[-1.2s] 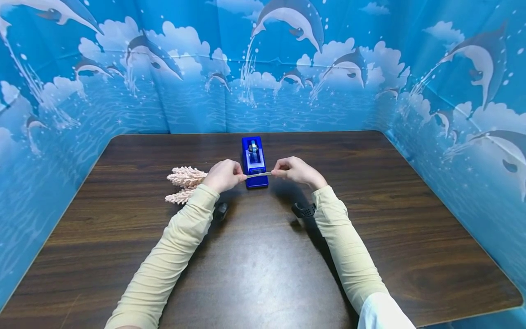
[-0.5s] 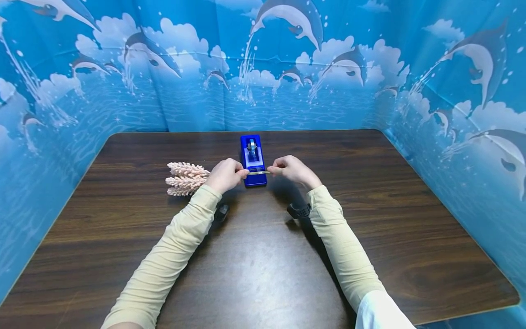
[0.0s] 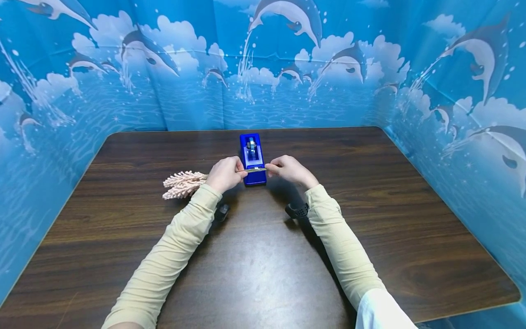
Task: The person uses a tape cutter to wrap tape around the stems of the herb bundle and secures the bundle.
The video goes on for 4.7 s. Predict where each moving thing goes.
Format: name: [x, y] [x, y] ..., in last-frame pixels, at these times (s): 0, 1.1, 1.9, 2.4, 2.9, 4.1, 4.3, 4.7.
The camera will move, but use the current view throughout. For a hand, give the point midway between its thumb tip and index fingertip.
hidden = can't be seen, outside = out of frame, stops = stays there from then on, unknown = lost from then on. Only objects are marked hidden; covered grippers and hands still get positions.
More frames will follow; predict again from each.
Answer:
pale pink herb bundle: [202, 181] [199, 176] [199, 182] [194, 176] [194, 162] stops
right hand: [262, 171] [254, 169] [254, 169] [254, 161] [251, 171] [250, 182] [249, 177] [245, 170]

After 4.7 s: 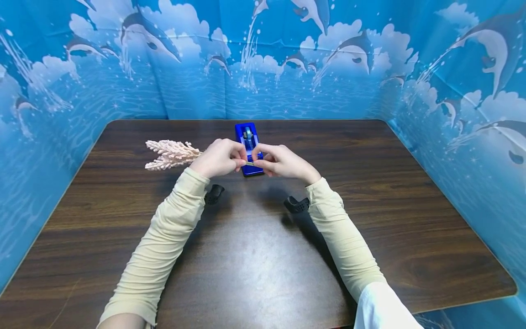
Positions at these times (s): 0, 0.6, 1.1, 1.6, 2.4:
pale pink herb bundle: [196, 156] [194, 153] [186, 148] [203, 126] [211, 148]
left hand: [238, 163] [234, 162] [225, 157] [208, 139] [207, 167]
right hand: [248, 162] [246, 168] [246, 167] [225, 166] [201, 191]

